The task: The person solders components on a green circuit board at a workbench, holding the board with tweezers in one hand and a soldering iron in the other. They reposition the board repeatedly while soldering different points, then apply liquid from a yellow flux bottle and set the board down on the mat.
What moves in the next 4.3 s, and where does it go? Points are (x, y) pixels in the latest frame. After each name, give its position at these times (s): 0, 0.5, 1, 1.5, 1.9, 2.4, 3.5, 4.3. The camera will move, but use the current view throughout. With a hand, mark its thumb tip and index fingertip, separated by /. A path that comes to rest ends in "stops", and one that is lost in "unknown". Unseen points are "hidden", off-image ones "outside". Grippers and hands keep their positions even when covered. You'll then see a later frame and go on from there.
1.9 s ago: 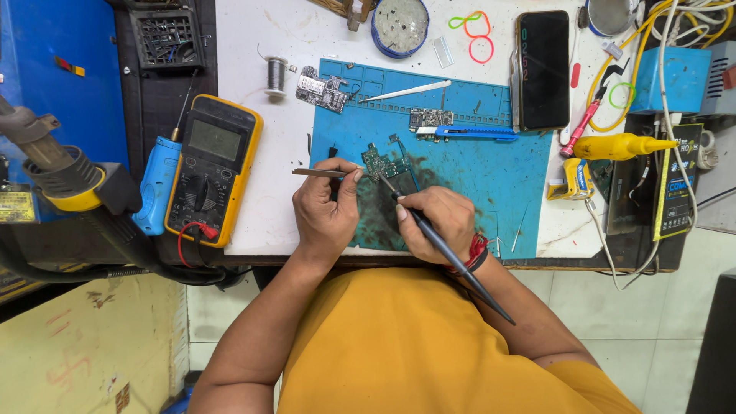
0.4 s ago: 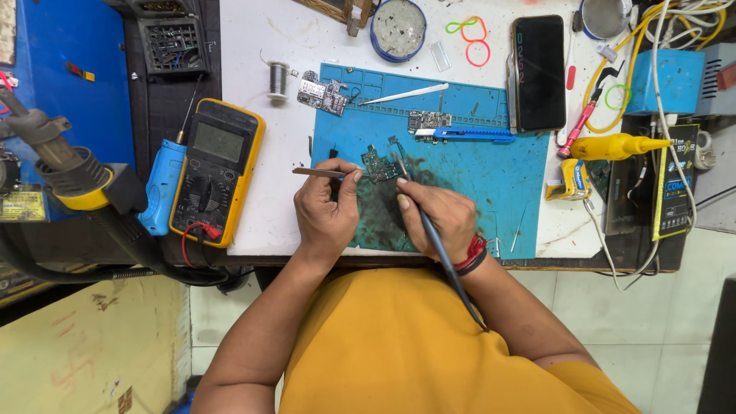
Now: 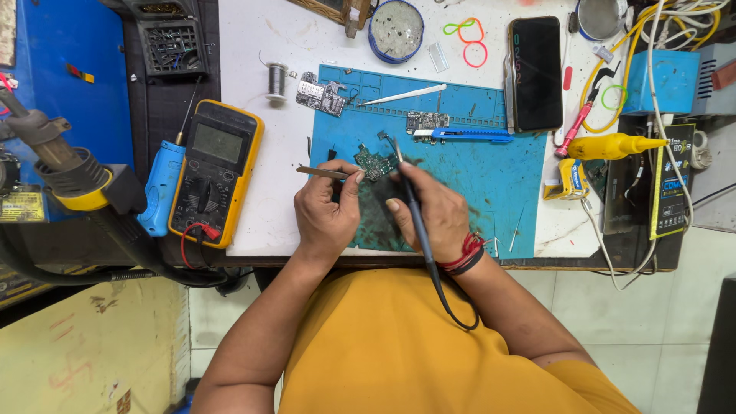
dark gray soldering iron: (417, 221) (442, 227) (430, 223) (442, 234) stops
right hand: (391, 201)/(405, 169) (406, 194)/(409, 182) (397, 195)/(405, 169) (408, 209)/(411, 205) stops

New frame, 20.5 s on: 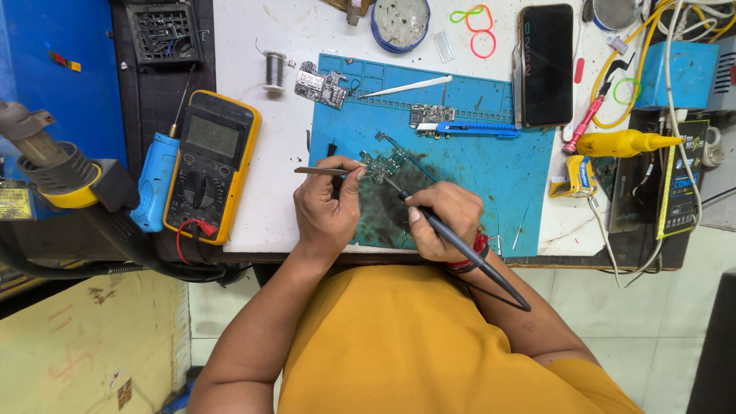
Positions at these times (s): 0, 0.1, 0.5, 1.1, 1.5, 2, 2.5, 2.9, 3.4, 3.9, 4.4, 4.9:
dark gray soldering iron: (450, 235) (454, 231) (415, 207) (411, 210) (435, 211) (452, 226) stops
right hand: (417, 209)/(415, 202) (419, 201)/(419, 194) (396, 182)/(403, 152) (393, 185)/(394, 164) (403, 183)/(420, 162) (409, 198)/(413, 196) stops

